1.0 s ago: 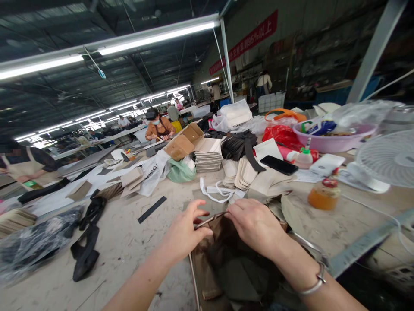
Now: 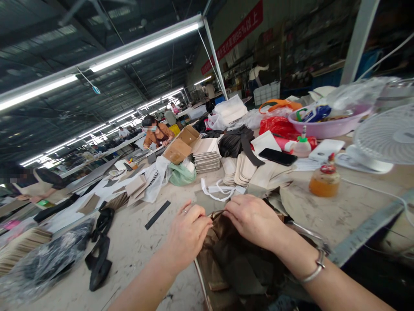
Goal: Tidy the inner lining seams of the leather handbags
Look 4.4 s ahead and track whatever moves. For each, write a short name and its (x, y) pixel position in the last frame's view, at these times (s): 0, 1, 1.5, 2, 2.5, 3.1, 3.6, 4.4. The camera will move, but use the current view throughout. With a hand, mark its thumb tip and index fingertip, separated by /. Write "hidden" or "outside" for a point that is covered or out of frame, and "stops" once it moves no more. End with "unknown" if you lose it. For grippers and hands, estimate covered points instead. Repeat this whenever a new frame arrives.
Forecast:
brown leather handbag: (241, 266) (242, 264) (236, 264) (237, 261) (240, 259) (238, 258) (239, 259) (241, 261)
left hand: (208, 223)/(212, 225) (205, 219)/(209, 221) (210, 227)/(200, 203) (208, 219)/(202, 232) (207, 217)/(201, 230) (211, 230)/(209, 228) (206, 218)/(204, 231) (209, 215)/(207, 226)
right hand: (227, 212)/(232, 216) (225, 215)/(223, 212) (223, 210)/(225, 216) (224, 208)/(228, 213) (218, 216)/(212, 203) (215, 214)/(216, 217) (217, 217)/(210, 216) (223, 214)/(208, 189)

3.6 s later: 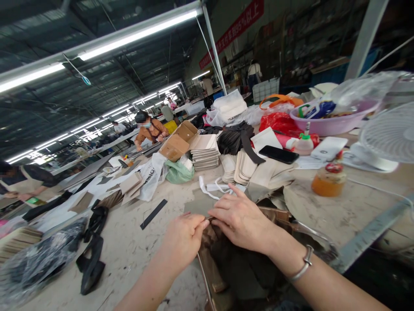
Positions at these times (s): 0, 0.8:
right hand: (217, 219)/(210, 219) (225, 216)/(208, 189)

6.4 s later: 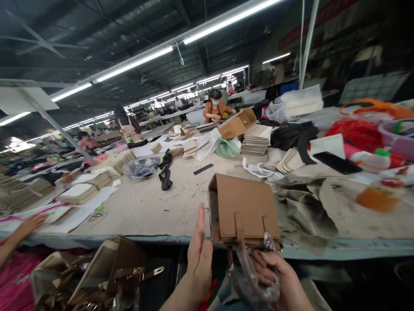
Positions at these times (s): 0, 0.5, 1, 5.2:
brown leather handbag: (243, 212) (245, 209) (233, 221) hidden
brown leather handbag with loose lining: (111, 275) (111, 275) hidden (137, 250)
left hand: (207, 239)/(202, 212) (243, 269)/(249, 259) (198, 209)/(196, 190) (89, 233)/(79, 248)

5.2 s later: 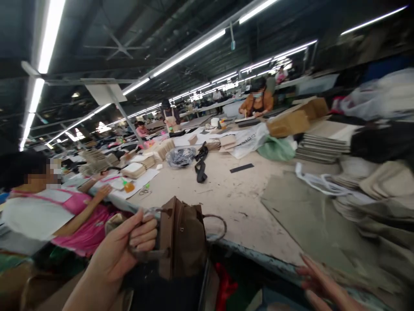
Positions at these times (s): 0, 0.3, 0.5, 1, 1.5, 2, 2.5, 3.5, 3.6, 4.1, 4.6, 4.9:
brown leather handbag with loose lining: (181, 238) (242, 238) (298, 257) (348, 290) (317, 231) (304, 227) (294, 224) (300, 244) (302, 243) (306, 243) stops
left hand: (149, 214)/(142, 225) (187, 196)/(180, 202) (243, 210)/(233, 212) (256, 194)/(249, 198) (226, 177)/(228, 180) (246, 206)/(243, 198) (271, 216)/(276, 211) (273, 222)/(278, 223) (276, 223)/(280, 222) (280, 221)/(285, 219) (281, 218)/(281, 222) (283, 217)/(287, 213)

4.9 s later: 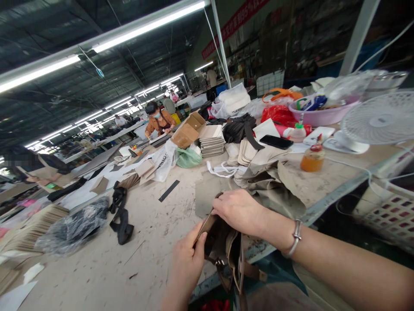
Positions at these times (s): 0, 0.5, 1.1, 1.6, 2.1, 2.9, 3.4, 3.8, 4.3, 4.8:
brown leather handbag with loose lining: (225, 246) (225, 242) (225, 234) (223, 232) (223, 233) (224, 232) (223, 230) (223, 227) stops
left hand: (204, 234)/(207, 224) (210, 225)/(210, 219) (203, 214)/(203, 226) (205, 214)/(204, 228) (210, 221)/(202, 205) (210, 200)/(208, 209) (213, 197)/(213, 195) (215, 194)/(215, 189) (214, 188)/(212, 195) (214, 187)/(212, 191)
right hand: (214, 209)/(220, 211) (214, 206)/(218, 207) (222, 209)/(228, 206) (219, 197)/(218, 191) (215, 196)/(218, 193) (222, 195)/(223, 191) (220, 190)/(222, 189) (246, 217)/(242, 196) (237, 273)/(228, 233) (265, 279)/(247, 217)

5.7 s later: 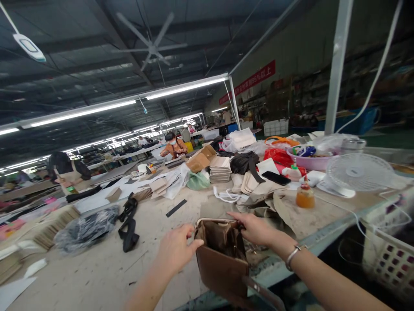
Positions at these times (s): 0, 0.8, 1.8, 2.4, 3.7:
brown leather handbag with loose lining: (221, 257) (220, 247) (220, 260) (221, 266) (223, 265)
left hand: (200, 239)/(196, 236) (214, 228)/(214, 222) (212, 241)/(217, 249) (215, 244)/(224, 245) (219, 245)/(222, 241)
right hand: (246, 230)/(227, 212) (242, 223)/(230, 213) (240, 248)/(228, 241) (238, 249)/(229, 242) (239, 245)/(227, 238)

